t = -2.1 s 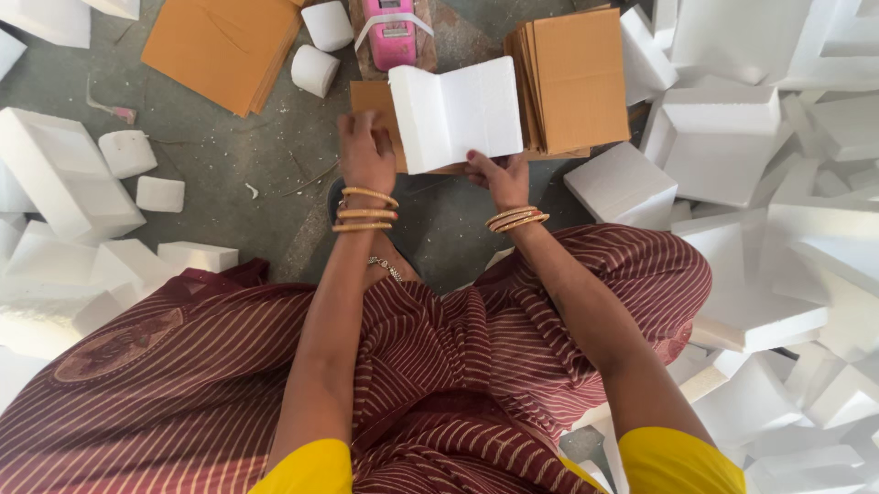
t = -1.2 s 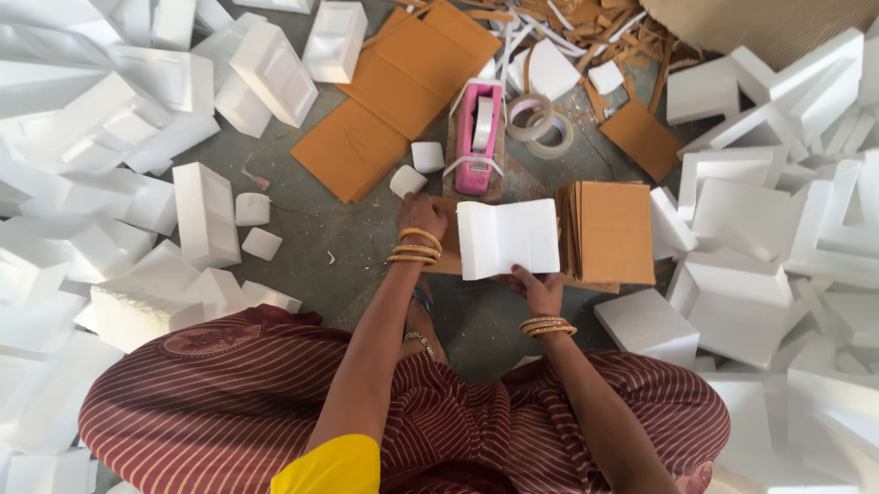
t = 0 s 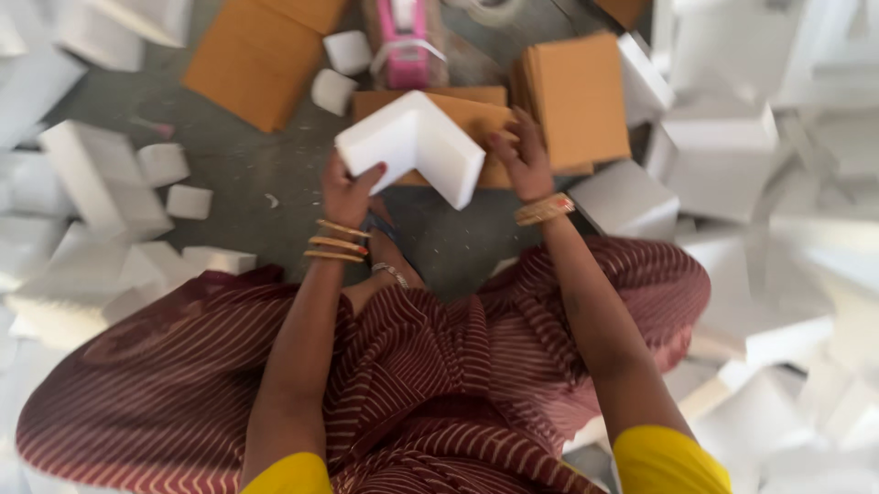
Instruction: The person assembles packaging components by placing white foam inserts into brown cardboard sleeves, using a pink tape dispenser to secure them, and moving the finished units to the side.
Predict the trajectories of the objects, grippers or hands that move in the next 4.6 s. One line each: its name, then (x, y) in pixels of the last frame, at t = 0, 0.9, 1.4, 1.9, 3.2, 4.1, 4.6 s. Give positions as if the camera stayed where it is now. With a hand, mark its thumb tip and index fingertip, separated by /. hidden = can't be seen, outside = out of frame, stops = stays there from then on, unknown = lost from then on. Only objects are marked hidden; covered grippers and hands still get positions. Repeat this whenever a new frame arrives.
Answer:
white L-shaped foam insert: (412, 141) (412, 134) (419, 130) (447, 126) (437, 96) (453, 89) (457, 86)
brown cardboard sheet: hidden hidden hidden (493, 116) (462, 124) (446, 141) (446, 141)
left hand: (381, 168)/(366, 148) (386, 175)/(371, 157) (379, 159)/(350, 148) (428, 105)/(421, 74) (435, 96)/(436, 72) (431, 119)/(430, 79) (432, 118)/(430, 79)
right hand: (497, 143)/(517, 115) (455, 172)/(469, 147) (452, 175)/(471, 156) (477, 165)/(511, 159) (426, 183)/(474, 122) (435, 143)/(452, 118) (429, 189)/(443, 125)

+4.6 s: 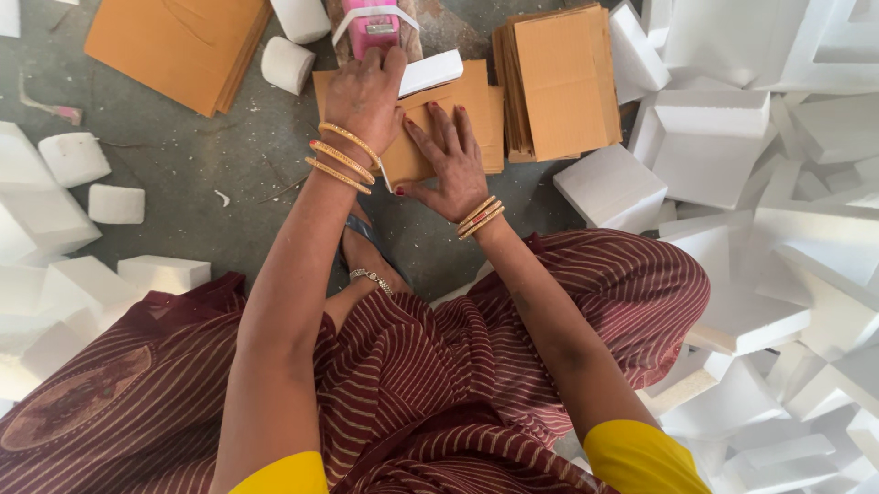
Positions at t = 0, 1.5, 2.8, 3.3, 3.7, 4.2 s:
white L-shaped foam insert: (426, 74) (406, 89) (386, 88) (391, 87) (396, 90) (401, 89)
brown cardboard sheet: (415, 137) (402, 151) (398, 150) (394, 149) (398, 147) (403, 148)
left hand: (397, 110)/(394, 67) (376, 120)/(370, 76) (368, 126)/(347, 93) (361, 110)/(351, 70) (380, 119)/(357, 74) (381, 111)/(363, 80)
right hand: (398, 192)/(410, 119) (408, 122)/(421, 80) (404, 120)/(411, 97) (402, 120)/(414, 79) (420, 110)/(414, 74) outside/(398, 13)

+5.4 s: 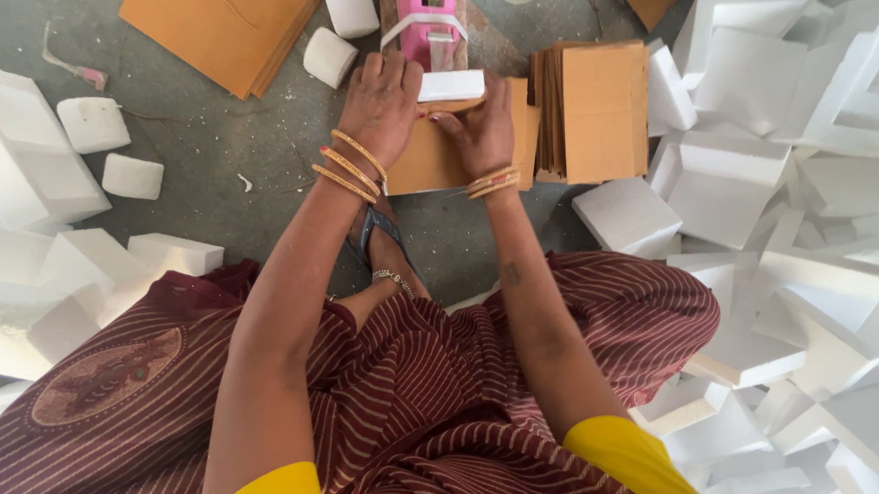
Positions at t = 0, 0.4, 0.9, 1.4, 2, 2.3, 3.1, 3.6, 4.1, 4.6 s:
white L-shaped foam insert: (445, 88) (440, 98) (446, 114) (446, 112) (444, 122) (446, 128) (447, 136) (447, 126) (449, 112) (453, 106)
brown cardboard sheet: (429, 151) (431, 161) (438, 167) (437, 161) (438, 166) (439, 168) (437, 174) (437, 170) stops
left hand: (412, 105)/(410, 78) (430, 131)/(407, 85) (434, 136)/(415, 93) (434, 132)/(418, 93) (434, 133)/(420, 99) (433, 134)/(423, 108) (429, 134)/(422, 110) (435, 138)/(422, 102) (435, 135)/(421, 92) (409, 121)/(422, 87)
right hand: (430, 118)/(478, 77) (427, 127)/(455, 89) (475, 70)/(483, 28) (434, 58)/(444, 21) (437, 86)/(455, 26) (439, 94)/(442, 50) (436, 109)/(450, 55) (434, 111)/(451, 54) (460, 131)/(496, 68) (423, 136)/(451, 90)

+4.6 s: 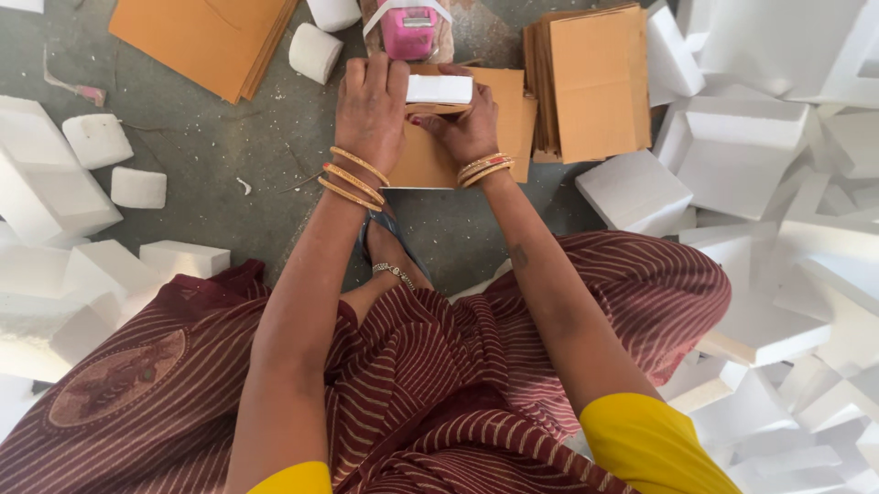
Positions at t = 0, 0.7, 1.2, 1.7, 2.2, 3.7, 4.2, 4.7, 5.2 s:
white L-shaped foam insert: (435, 91) (388, 94) (408, 89) (427, 75) (426, 77) (436, 67) (430, 72) (435, 97) (433, 92)
brown cardboard sheet: (423, 152) (387, 133) (412, 141) (429, 133) (428, 136) (419, 134) (420, 138) (430, 145) (430, 142)
left hand: (390, 110)/(398, 74) (382, 151)/(339, 135) (461, 206)/(452, 195) (410, 107)/(397, 38) (411, 107)/(396, 40) (389, 113)/(395, 61) (414, 106)/(392, 61) (420, 122)/(401, 81) (420, 119)/(400, 76)
right hand: (410, 123)/(433, 73) (437, 198)/(473, 118) (442, 114)/(432, 62) (437, 100)/(433, 35) (433, 102)/(434, 32) (427, 100)/(441, 103) (422, 105)/(446, 61) (459, 42)/outside (414, 43)/outside

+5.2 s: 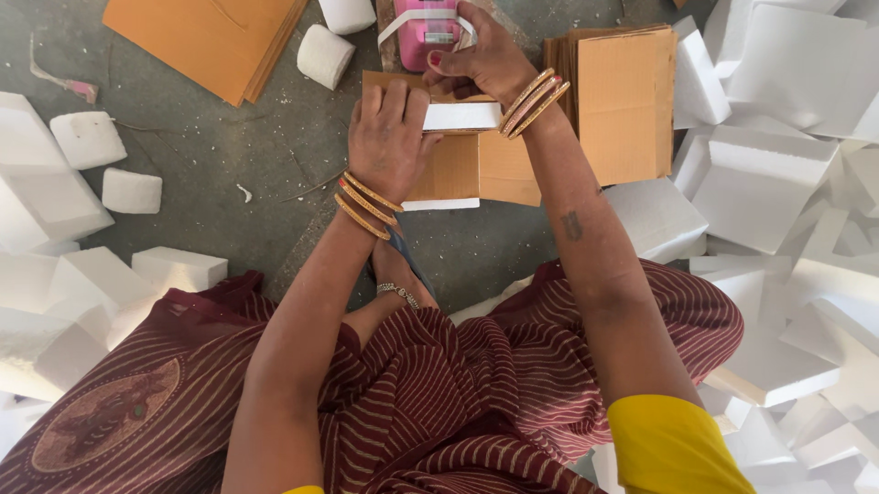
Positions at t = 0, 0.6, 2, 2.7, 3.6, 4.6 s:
white L-shaped foam insert: (455, 117) (456, 133) (460, 126) (416, 99) (452, 106) (473, 165)
brown cardboard sheet: hidden hidden hidden hidden (410, 136) (422, 192)
brown cardboard sheet: (448, 167) (449, 175) (442, 182) (430, 145) (482, 140) (500, 182)
left hand: (439, 142)/(422, 99) (444, 147)/(428, 114) (437, 146)/(430, 104) (394, 142)/(351, 115) (380, 152)/(383, 142) (406, 161)/(409, 138)
right hand: (437, 62)/(446, 7) (442, 84)/(448, 16) (451, 153)/(495, 77) (453, 161)/(481, 115) (486, 134)/(504, 90) (507, 173)/(523, 137)

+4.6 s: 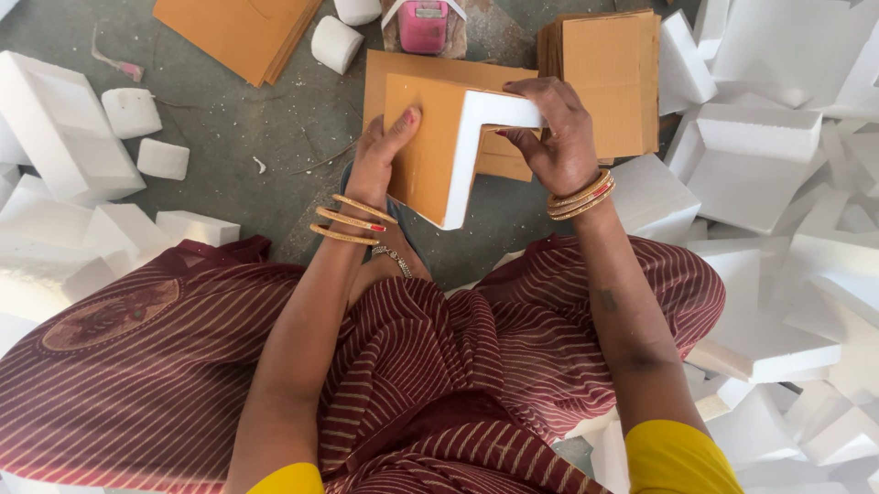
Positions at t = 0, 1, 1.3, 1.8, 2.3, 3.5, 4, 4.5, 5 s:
white L-shaped foam insert: (470, 123) (444, 83) (448, 73) (448, 63) (453, 53) (446, 92) (446, 90) (443, 88) (445, 114)
brown cardboard sheet: (494, 140) (450, 110) (454, 102) (454, 90) (454, 80) (447, 115) (452, 110) (451, 107) hidden
left hand: (408, 114)/(415, 107) (434, 101)/(418, 55) (432, 94)/(415, 53) (429, 87)/(410, 52) (433, 71)/(413, 43) (426, 108)/(412, 64) (428, 108)/(413, 71) (427, 108)/(412, 72) (430, 131)/(419, 92)
right hand: (500, 130)/(511, 91) (468, 114)/(464, 59) (498, 91)/(475, 24) outside (461, 99)/(462, 99) (478, 137)/(482, 74) (446, 38)/outside (439, 41)/(442, 0) (443, 80)/(462, 21)

